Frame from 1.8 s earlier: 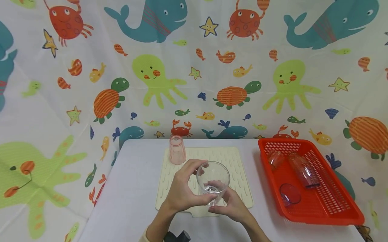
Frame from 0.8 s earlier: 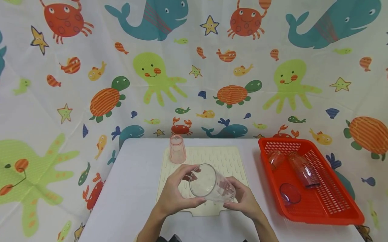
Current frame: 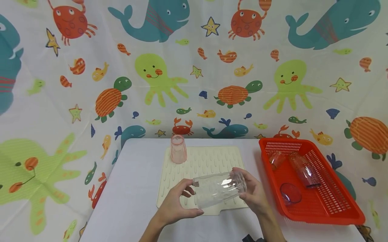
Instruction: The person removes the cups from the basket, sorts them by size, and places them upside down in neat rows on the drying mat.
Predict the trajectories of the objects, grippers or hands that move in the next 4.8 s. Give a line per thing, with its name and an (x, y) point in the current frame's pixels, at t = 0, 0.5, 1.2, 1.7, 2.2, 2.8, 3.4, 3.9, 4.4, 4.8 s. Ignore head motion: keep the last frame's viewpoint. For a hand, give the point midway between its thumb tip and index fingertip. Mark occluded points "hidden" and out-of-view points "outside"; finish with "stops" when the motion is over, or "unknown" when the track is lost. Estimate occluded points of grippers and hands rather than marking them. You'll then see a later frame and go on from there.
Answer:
tall clear cup: (219, 189) (215, 188) (211, 170) (207, 161) (206, 153) (206, 151) stops
left hand: (198, 197) (199, 199) (184, 195) (164, 199) (161, 202) stops
right hand: (231, 181) (226, 176) (209, 161) (204, 150) (203, 143) (203, 142) stops

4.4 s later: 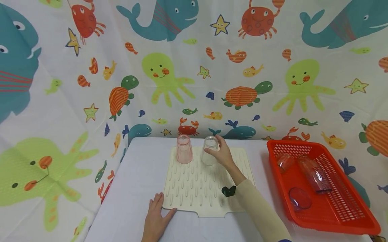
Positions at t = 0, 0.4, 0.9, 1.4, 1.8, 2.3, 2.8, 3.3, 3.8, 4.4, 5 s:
right hand: (208, 142) (209, 141) (210, 140) (216, 139) (221, 141) (233, 141) (254, 142) (272, 146) (279, 161) (290, 175) (294, 183)

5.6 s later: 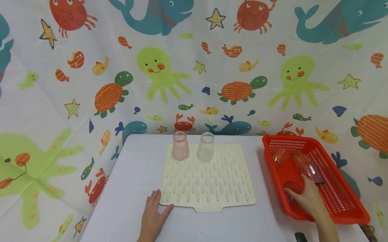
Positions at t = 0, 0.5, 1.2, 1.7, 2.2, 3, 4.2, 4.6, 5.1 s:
small blue-tinted cup: (292, 192) (292, 191) (293, 191) (294, 187) (299, 177) (282, 173) (251, 176) (243, 180) (237, 181)
right hand: (292, 182) (290, 187) (291, 195) (294, 187) (297, 174) (279, 171) (247, 176) (237, 180) (233, 180)

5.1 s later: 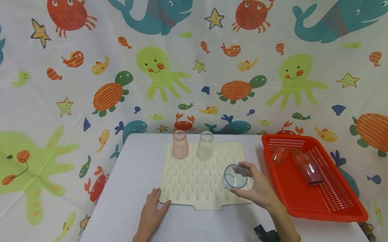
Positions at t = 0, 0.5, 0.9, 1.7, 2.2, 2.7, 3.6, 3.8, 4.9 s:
small blue-tinted cup: (235, 178) (229, 180) (224, 180) (212, 189) (209, 192) (208, 192) (207, 187) stops
left hand: (162, 196) (161, 195) (167, 191) (196, 190) (205, 193) (206, 194) (204, 187) (204, 187) (194, 194)
right hand: (231, 178) (226, 180) (221, 181) (209, 189) (206, 192) (206, 194) (201, 196) (201, 195) (208, 189)

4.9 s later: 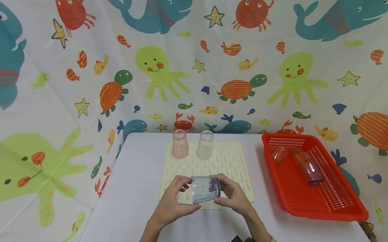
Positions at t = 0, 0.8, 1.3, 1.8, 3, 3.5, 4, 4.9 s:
small blue-tinted cup: (206, 189) (200, 184) (197, 173) (191, 168) (180, 164) stops
left hand: (195, 193) (187, 195) (163, 195) stops
right hand: (208, 188) (201, 180) (196, 170) (189, 164) (176, 161) (175, 160) (175, 160) (177, 157)

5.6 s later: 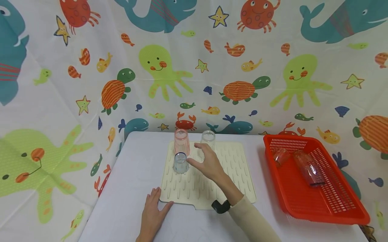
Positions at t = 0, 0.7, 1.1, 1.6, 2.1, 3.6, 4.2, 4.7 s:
right hand: (187, 153) (210, 143) (225, 136) (244, 131) (263, 130) (290, 137) (284, 149) (280, 155)

